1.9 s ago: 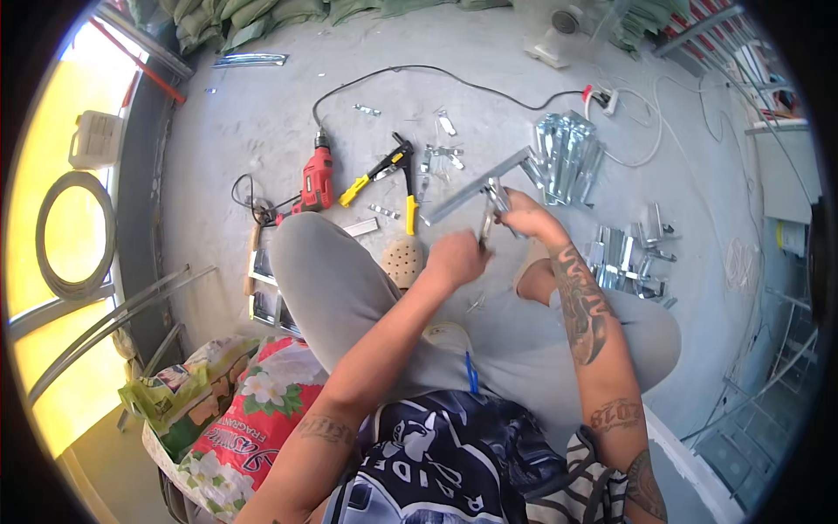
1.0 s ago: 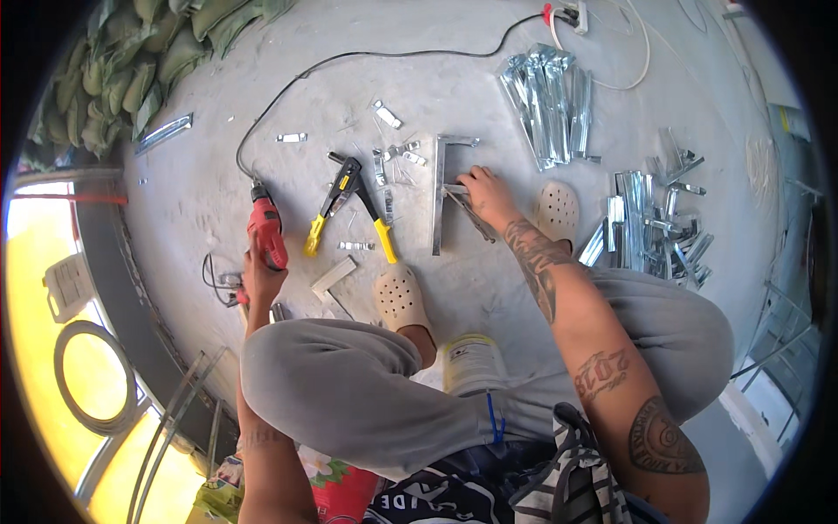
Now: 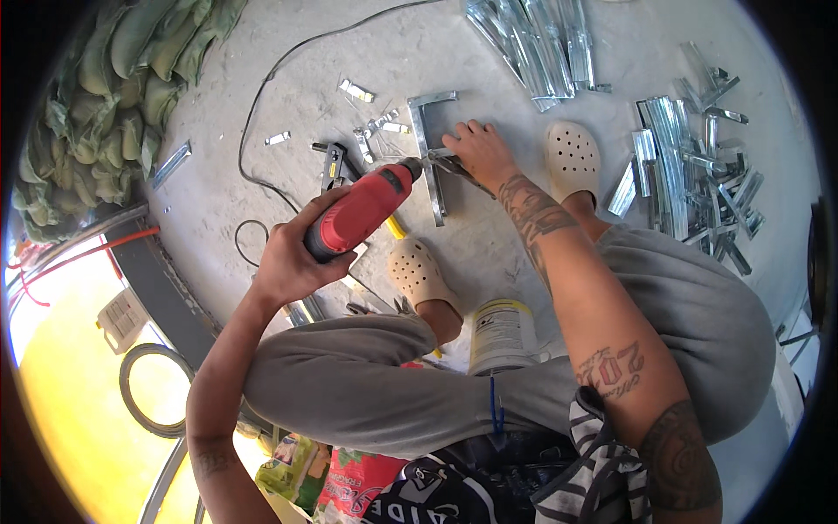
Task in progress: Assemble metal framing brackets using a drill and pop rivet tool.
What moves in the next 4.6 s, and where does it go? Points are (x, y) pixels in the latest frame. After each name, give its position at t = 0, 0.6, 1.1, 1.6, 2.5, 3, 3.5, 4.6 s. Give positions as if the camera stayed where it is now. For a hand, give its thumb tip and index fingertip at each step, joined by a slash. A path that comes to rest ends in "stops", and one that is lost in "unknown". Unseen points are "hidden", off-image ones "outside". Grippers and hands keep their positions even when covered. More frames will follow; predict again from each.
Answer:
red corded drill: (360, 210) (364, 208) (361, 208) (378, 204) (369, 198) (374, 191) (372, 191) (293, 213)
left hand: (350, 259)/(345, 190) (350, 257)/(349, 190) (347, 256)/(345, 191) (363, 249)/(363, 182) (369, 238)/(361, 171) (377, 224)/(365, 164) (364, 238)/(367, 164) (310, 247)/(294, 219)
right hand: (461, 149)/(456, 147) (461, 150)/(453, 147) (458, 151)/(451, 147) (463, 151)/(453, 148) (460, 151)/(448, 147) (460, 153)/(452, 150) (462, 150)/(455, 147) (539, 239)/(546, 236)

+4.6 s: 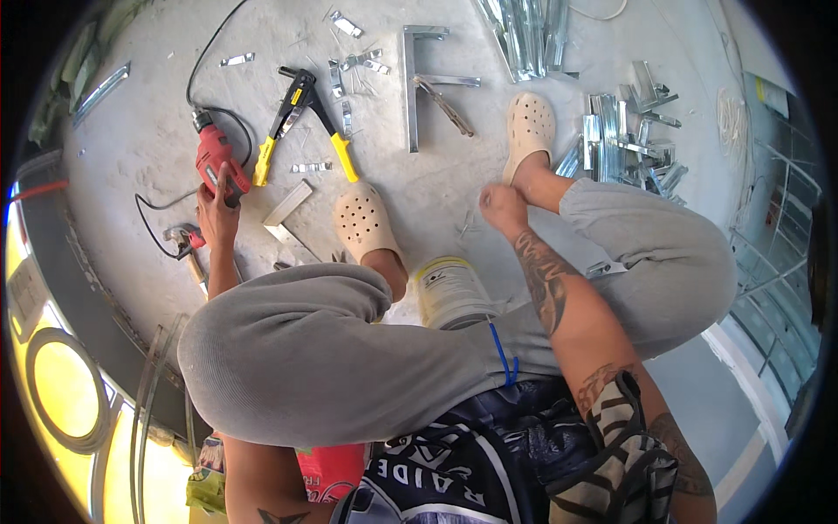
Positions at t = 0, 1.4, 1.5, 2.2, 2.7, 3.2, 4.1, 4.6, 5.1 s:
black and yellow rivet gun: (302, 111) (313, 134) (315, 130) (322, 97) (356, 81) (366, 124) (381, 125) (370, 129) (382, 124)
small pop rivet: hidden (382, 32) (383, 31) (360, 0) hidden hidden hidden hidden hidden
left hand: (232, 202)/(223, 162) (262, 189)/(253, 155) (263, 188)/(254, 154) (266, 170)/(251, 134) (345, 192)/(305, 114) (340, 205)/(353, 170) (376, 184)/(377, 185) (369, 181)/(366, 174) (382, 174)/(363, 158)
right hand: (480, 200)/(486, 198) (400, 2)/(396, 5) (402, 0)/(398, 4) (369, 74)/outside (317, 86)/(318, 82) (338, 125)/(369, 127) (356, 127)/(361, 137) (389, 116)/(360, 131) (372, 125)/(363, 133)

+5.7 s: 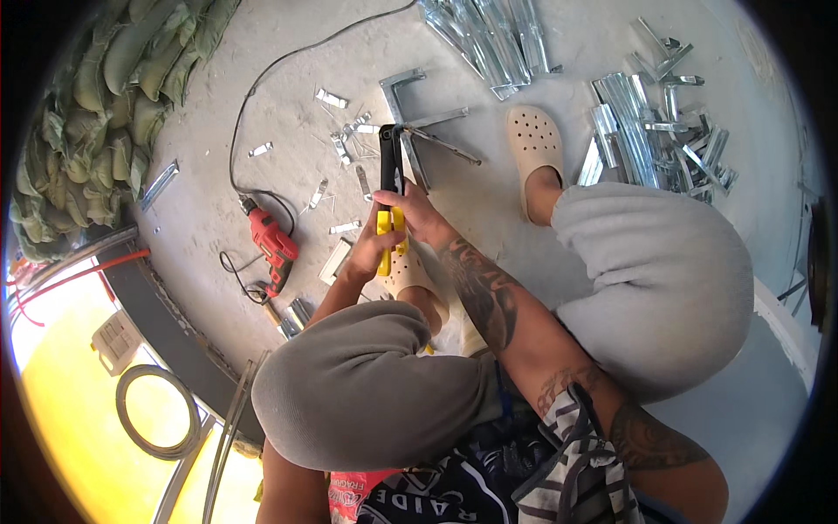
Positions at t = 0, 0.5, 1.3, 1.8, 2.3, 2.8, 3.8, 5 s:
F-shaped metal bracket: (406, 127) (406, 127) (406, 127) (406, 127) (406, 127) (369, 113) (373, 135) (224, 60)
steel locking clamp pliers: (444, 145) (444, 145) (444, 145) (444, 145) (442, 132) (398, 137) (445, 171) (409, 336)
black and yellow rivet gun: (392, 183) (390, 176) (379, 179) (300, 229) (317, 209) (306, 223) stops
left hand: (401, 233)/(388, 197) (402, 217)/(401, 227) (389, 213)/(376, 206) (288, 264)/(295, 274) (365, 235)/(350, 239) (397, 176)/(417, 185) (362, 172)/(352, 172) (329, 250)/(212, 225)
right hand: (376, 192)/(378, 188) (379, 183)/(373, 184) (392, 158)/(362, 175) (373, 186)/(374, 192) (455, 161)/(462, 145) (402, 147)/(415, 150) (458, 178)/(469, 170) outside

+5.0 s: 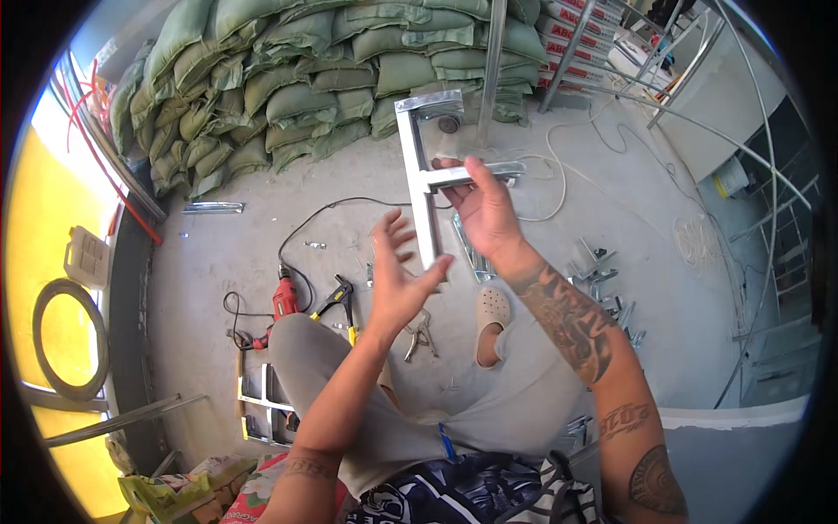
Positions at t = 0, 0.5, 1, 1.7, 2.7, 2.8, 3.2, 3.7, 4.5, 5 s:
F-shaped metal bracket: (422, 179) (438, 197) (425, 213) (386, 286) (379, 282) (346, 252) (206, 336) (256, 420) (262, 404) (262, 404)
left hand: (432, 250)/(398, 218) (478, 276)/(456, 222) (458, 271)/(445, 247) (484, 283)/(486, 261) (484, 263)/(479, 239) (444, 241)/(431, 221) (237, 332)/(245, 333) (258, 419)/(275, 414) (639, 371)/(655, 328) (474, 261)/(463, 265)
right hand: (470, 166)/(464, 162) (494, 169)/(490, 172) (440, 257)/(437, 181) (397, 298)/(398, 226) (395, 300)/(366, 244) (382, 291)/(359, 214) (438, 274)/(416, 205) (432, 297)/(398, 253) (532, 226)/(535, 192) (561, 203)/(574, 184)

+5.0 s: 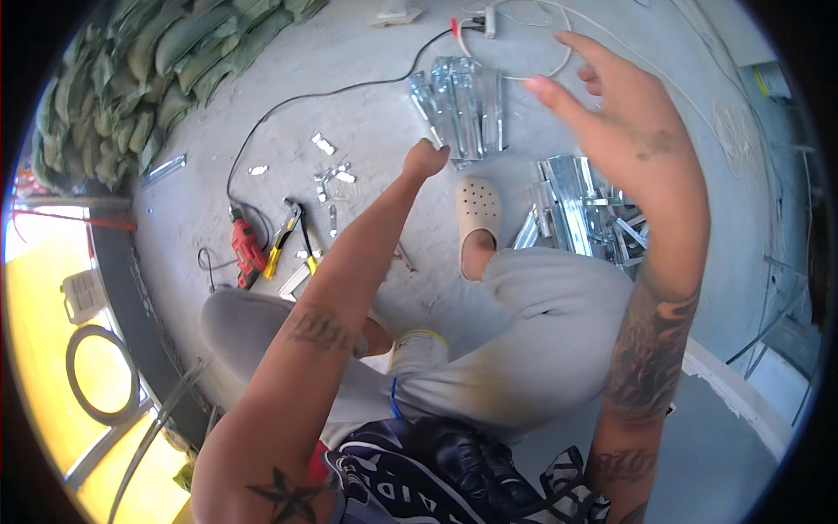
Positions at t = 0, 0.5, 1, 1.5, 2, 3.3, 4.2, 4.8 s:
L-shaped metal channel: (426, 111) (456, 98) (295, 167) (281, 162) (287, 159) (299, 23) (364, 93) (367, 40)
short straight metal channel: hidden hidden hidden (546, 214) (573, 226) (244, 102) (184, 196) (146, 213)
left hand: (451, 148)/(440, 152) (446, 138)/(444, 142) (287, 244)/(292, 241) (285, 236)/(287, 234) (290, 230)/(298, 225) (276, 244)/(305, 194) (223, 202)/(151, 191) (187, 231)/(120, 206)
right hand: (543, 89)/(574, 48) (720, 106)/(728, 87) (547, 260)/(561, 256) (559, 244)/(560, 241) (605, 254)/(609, 255) (268, 75)/(225, 77) (392, 153)/(367, 68) (422, 85)/(379, 47)

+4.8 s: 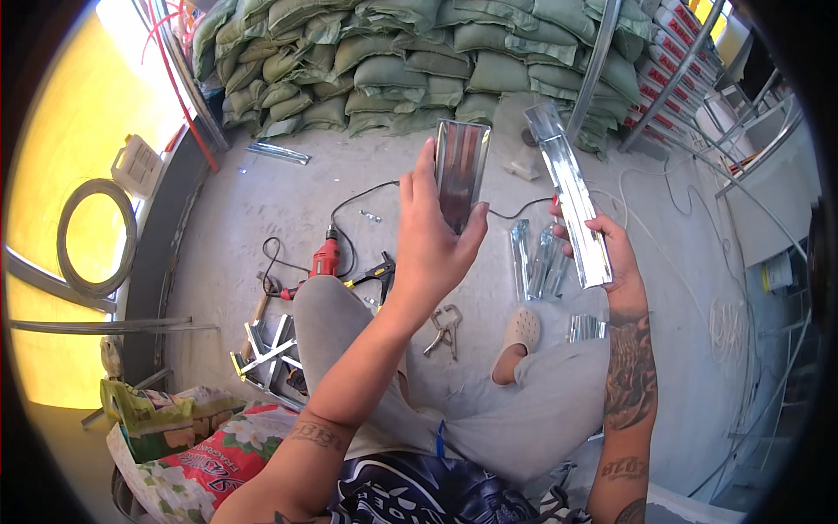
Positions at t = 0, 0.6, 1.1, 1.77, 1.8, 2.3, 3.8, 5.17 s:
L-shaped metal channel: (567, 187) (561, 185) (544, 178) (529, 192) (526, 193) (508, 210) (499, 237) (515, 219)
short straight metal channel: (460, 173) (459, 190) (502, 268) (503, 280) (502, 279) (503, 257) (480, 273) (495, 260)
left hand: (483, 206)/(435, 148) (433, 182)/(478, 168) (495, 247)/(518, 242) (491, 265)/(521, 284) (492, 261)/(522, 283) (502, 264)/(510, 274) (488, 292)/(468, 269) (490, 278)/(485, 246)
right hand: (590, 223)/(567, 194) (578, 223)/(560, 191) (579, 203)/(545, 200) (555, 222)/(527, 214) (553, 224)/(525, 214) (539, 235)/(517, 225) (516, 257)/(499, 260) (521, 226)/(494, 232)

